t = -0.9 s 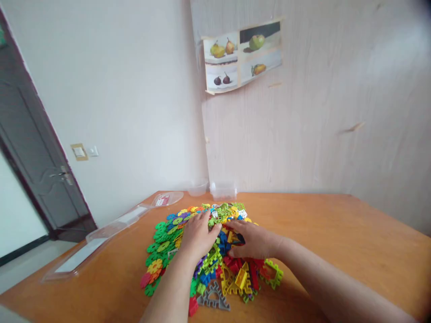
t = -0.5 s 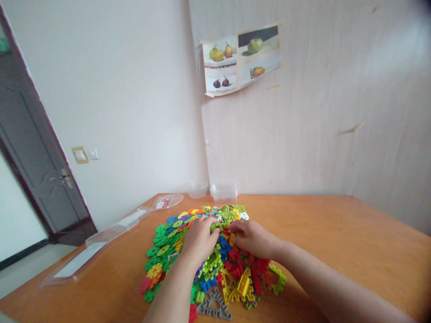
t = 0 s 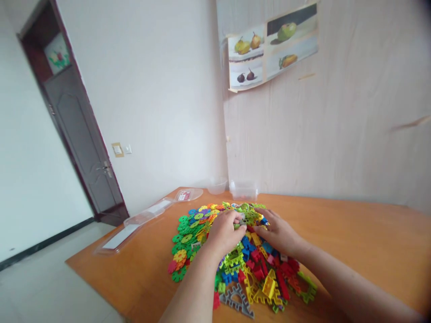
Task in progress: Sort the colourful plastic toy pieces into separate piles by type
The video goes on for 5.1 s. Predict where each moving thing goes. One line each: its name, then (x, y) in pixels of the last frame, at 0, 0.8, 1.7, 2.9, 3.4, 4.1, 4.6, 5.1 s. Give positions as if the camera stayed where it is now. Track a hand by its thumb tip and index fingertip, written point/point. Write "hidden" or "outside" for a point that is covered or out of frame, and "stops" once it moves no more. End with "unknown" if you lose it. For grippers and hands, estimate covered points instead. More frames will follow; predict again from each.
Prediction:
lime green square lattice piece: hidden hidden (252, 218) (277, 203) (274, 198) stops
left hand: (244, 227)/(244, 221) (238, 218)/(240, 213) (244, 226)/(246, 219) (244, 226)/(245, 221) (241, 225)/(244, 220) (239, 221)/(238, 218) (249, 228)/(240, 214) (242, 229)/(240, 218)
right hand: (256, 226)/(254, 210) (261, 223)/(257, 209) (256, 225)/(250, 223) (276, 206)/(276, 208) (275, 203)/(276, 200) (272, 200)/(275, 193) (254, 211)/(253, 204) (252, 209)/(247, 207)

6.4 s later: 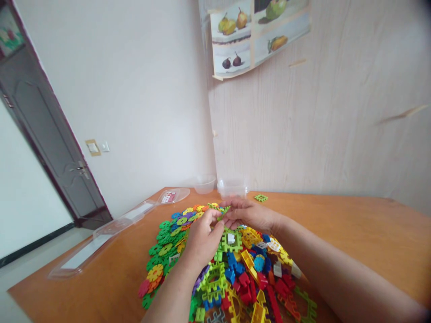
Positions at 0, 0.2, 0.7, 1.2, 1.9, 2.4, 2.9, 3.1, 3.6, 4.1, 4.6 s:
lime green square frame piece: (225, 214) (223, 213) (220, 211) (217, 210) (265, 187) (266, 196) stops
left hand: (223, 221)/(225, 216) (220, 218)/(218, 213) (218, 214)/(217, 210) (216, 215)/(210, 206) (214, 213)/(210, 206) (218, 214)/(216, 213) (219, 214)/(217, 214) (217, 215)/(216, 214) (218, 221)/(220, 214) (224, 227)/(227, 224) (224, 227)/(227, 226)
right hand: (227, 217)/(220, 208) (230, 208)/(227, 204) (225, 212)/(227, 215) (225, 212)/(223, 201) (267, 189)/(268, 188) (269, 200)/(270, 200) unknown

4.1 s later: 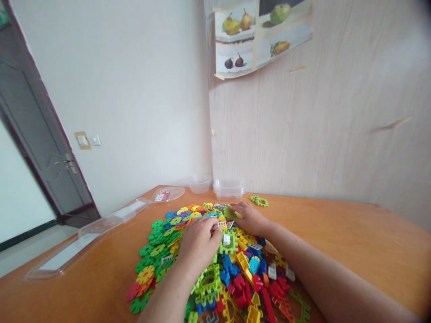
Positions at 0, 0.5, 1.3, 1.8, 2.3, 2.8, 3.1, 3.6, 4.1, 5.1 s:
lime green square window piece: (229, 214) (227, 213) (216, 209) (214, 209) (214, 211) (259, 187) (263, 199) stops
left hand: (220, 228)/(223, 225) (220, 228)/(223, 227) (214, 212)/(212, 212) (210, 210)/(208, 208) (207, 209)/(205, 208) (211, 211)/(209, 212) (212, 212)/(211, 214) (211, 212)/(210, 215) (211, 216)/(212, 216) (228, 237)/(228, 236)
right hand: (235, 220)/(228, 209) (233, 215)/(235, 223) (224, 214)/(222, 213) (224, 212)/(225, 211) (225, 213)/(228, 214) (264, 193)/(265, 195) (270, 203)/(270, 205) (268, 204)/(266, 206) (254, 207)/(252, 210) (245, 242)/(231, 231)

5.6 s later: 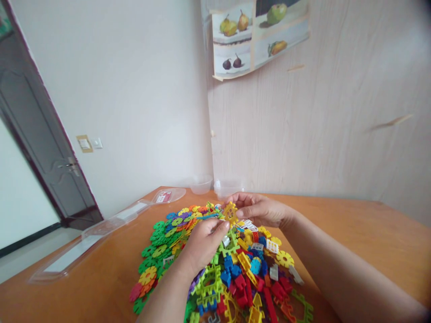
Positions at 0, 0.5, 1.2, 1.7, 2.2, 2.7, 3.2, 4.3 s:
yellow square window piece: (230, 213) (224, 211) (270, 192) (264, 198) (259, 197) stops
lime green toothed ring piece: hidden hidden hidden hidden hidden (229, 235) (237, 201) hidden
left hand: (230, 224)/(233, 228) (219, 215)/(221, 222) (219, 215)/(219, 217) (219, 216)/(218, 217) (217, 215)/(218, 217) (217, 226)/(221, 226) (219, 223)/(221, 229) (224, 235)/(228, 227)
right hand: (239, 218)/(229, 206) (230, 210)/(228, 206) (268, 193)/(272, 192) (266, 201)/(271, 201) unknown

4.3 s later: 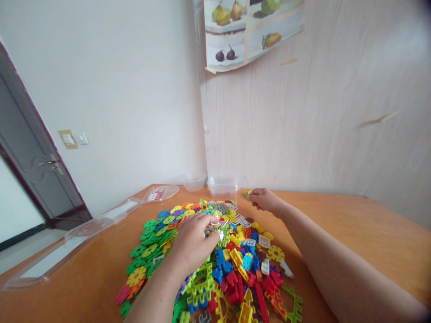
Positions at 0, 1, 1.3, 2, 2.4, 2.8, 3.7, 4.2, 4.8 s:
lime green gear-shaped piece: (223, 236) (219, 224) (225, 200) (268, 197) stops
left hand: (216, 233)/(220, 224) (211, 221)/(212, 234) (213, 228)/(215, 228) (209, 224)/(211, 224) (197, 219)/(202, 217) (184, 215)/(187, 209) (194, 224)/(193, 219) (204, 226)/(209, 219) (210, 222)/(214, 219)
right hand: (246, 200)/(251, 203) (225, 220)/(227, 222) (231, 196)/(234, 199) (269, 198)/(270, 199) (271, 198)/(271, 202) (241, 201)/(237, 196) (233, 223)/(225, 218) (237, 226)/(231, 228) (233, 215)/(232, 220)

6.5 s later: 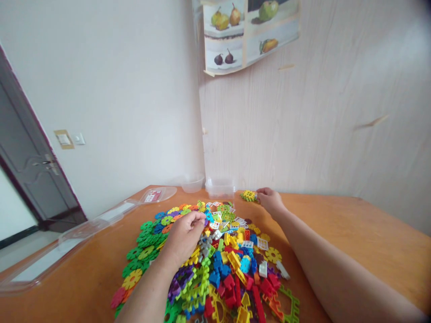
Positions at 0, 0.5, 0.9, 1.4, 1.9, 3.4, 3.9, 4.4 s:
lime green toothed piece: hidden (228, 216) (229, 216) (226, 206) (212, 213) hidden (261, 197) (261, 197)
left hand: (205, 220)/(208, 219) (205, 220)/(208, 220) (205, 220)/(208, 220) (209, 219)/(209, 214) (208, 216)/(209, 214) (202, 213)/(202, 212) stops
right hand: (258, 197)/(254, 195) (231, 225)/(228, 218) (232, 225)/(230, 219) (235, 202)/(230, 205) (220, 206)/(222, 209) (255, 198)/(254, 197) (231, 219)/(223, 204) (233, 205)/(232, 209)

